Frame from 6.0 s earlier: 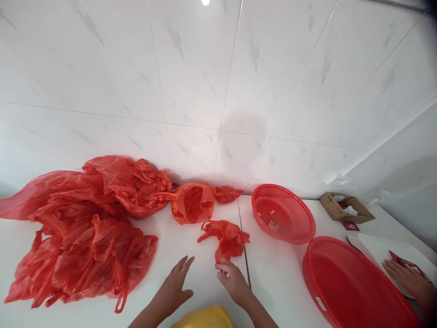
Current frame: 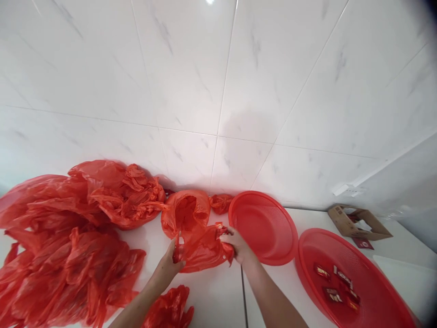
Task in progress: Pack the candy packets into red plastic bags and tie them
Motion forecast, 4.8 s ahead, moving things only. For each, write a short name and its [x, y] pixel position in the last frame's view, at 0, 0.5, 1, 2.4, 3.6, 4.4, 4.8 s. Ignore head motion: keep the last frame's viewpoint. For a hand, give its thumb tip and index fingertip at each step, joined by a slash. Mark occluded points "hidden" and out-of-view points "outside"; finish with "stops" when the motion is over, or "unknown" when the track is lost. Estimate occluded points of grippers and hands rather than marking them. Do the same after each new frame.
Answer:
red plastic bag: [201, 248] [197, 252] [199, 247] [198, 259] [200, 255] [190, 274] [105, 269]
handful of candy packets: [223, 233] [197, 249] [191, 256] hidden hidden hidden hidden
left hand: [184, 261]/[177, 232] [181, 264]/[180, 235] [180, 245]/[176, 221] [194, 240]/[199, 233] [187, 248]/[185, 250] [190, 274]/[193, 258] [89, 275]/[112, 258]
right hand: [221, 237]/[220, 232] [215, 240]/[217, 233] [220, 238]/[221, 243] [196, 224]/[197, 235] [213, 230]/[207, 227] [199, 259]/[195, 259] [214, 277]/[214, 278]

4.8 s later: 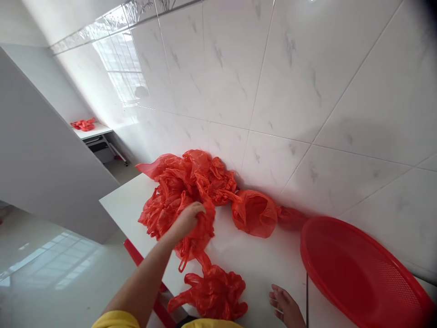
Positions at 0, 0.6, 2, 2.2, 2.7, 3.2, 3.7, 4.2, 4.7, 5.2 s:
red plastic bag: hidden hidden [253, 265] [259, 265] [263, 276] [272, 298] [260, 275] [254, 278] [268, 283] [257, 299]
bunch of crumpled red plastic bags: [215, 292] [215, 292] [238, 287] [243, 290] [249, 309] [249, 304] stops
left hand: [196, 222]/[207, 218] [179, 210]/[173, 204] [220, 258]/[226, 257] [229, 264]/[235, 268] [247, 304]/[248, 302] [243, 251]/[242, 255] [245, 254]/[240, 257] [247, 262]/[246, 258] [246, 281]/[248, 268] [248, 264]/[242, 269]
right hand: [276, 285]/[271, 287] [259, 294]/[256, 293] [304, 305]/[304, 305] [280, 286]/[279, 288] [275, 292]/[273, 290] [284, 293]/[282, 303] [296, 283]/[293, 279] [254, 291]/[251, 294] [279, 304]/[280, 305] [254, 313]/[256, 320]

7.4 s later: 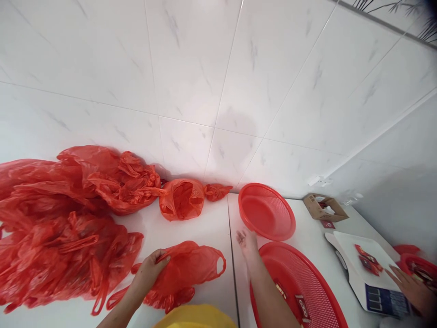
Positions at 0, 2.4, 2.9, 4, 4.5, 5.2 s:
red plastic bag: [190, 264] [196, 252] [202, 251] stops
handful of candy packets: [290, 297] [257, 268] [249, 258] [194, 252] stops
handful of candy packets: [303, 265] [303, 265] [303, 265] [303, 265] [252, 269] [248, 266]
left hand: [173, 257]/[168, 263] [178, 249]/[178, 251] [184, 247]/[185, 249] stops
right hand: [241, 227]/[243, 227] [255, 270]/[254, 263] [247, 265]/[249, 253] unknown

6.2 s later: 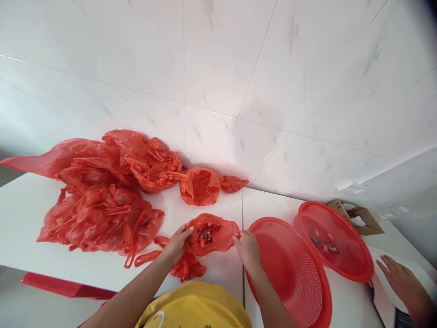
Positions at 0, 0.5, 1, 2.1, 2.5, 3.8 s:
red plastic bag: [210, 234] [211, 231] [217, 231] [211, 251] [217, 248] [201, 228]
handful of candy packets: [204, 236] [212, 233] [216, 230] hidden hidden hidden
handful of candy packets: [208, 237] [214, 235] [221, 235] hidden hidden hidden
left hand: [195, 227]/[197, 226] [190, 224]/[188, 211] [193, 218]/[195, 219] [205, 233]/[209, 238] [208, 236]/[206, 246] [198, 237]/[208, 218]
right hand: [233, 235]/[237, 238] [240, 221]/[241, 225] [251, 212]/[241, 214] [222, 234]/[210, 238] [221, 235]/[217, 230] [223, 241]/[222, 237]

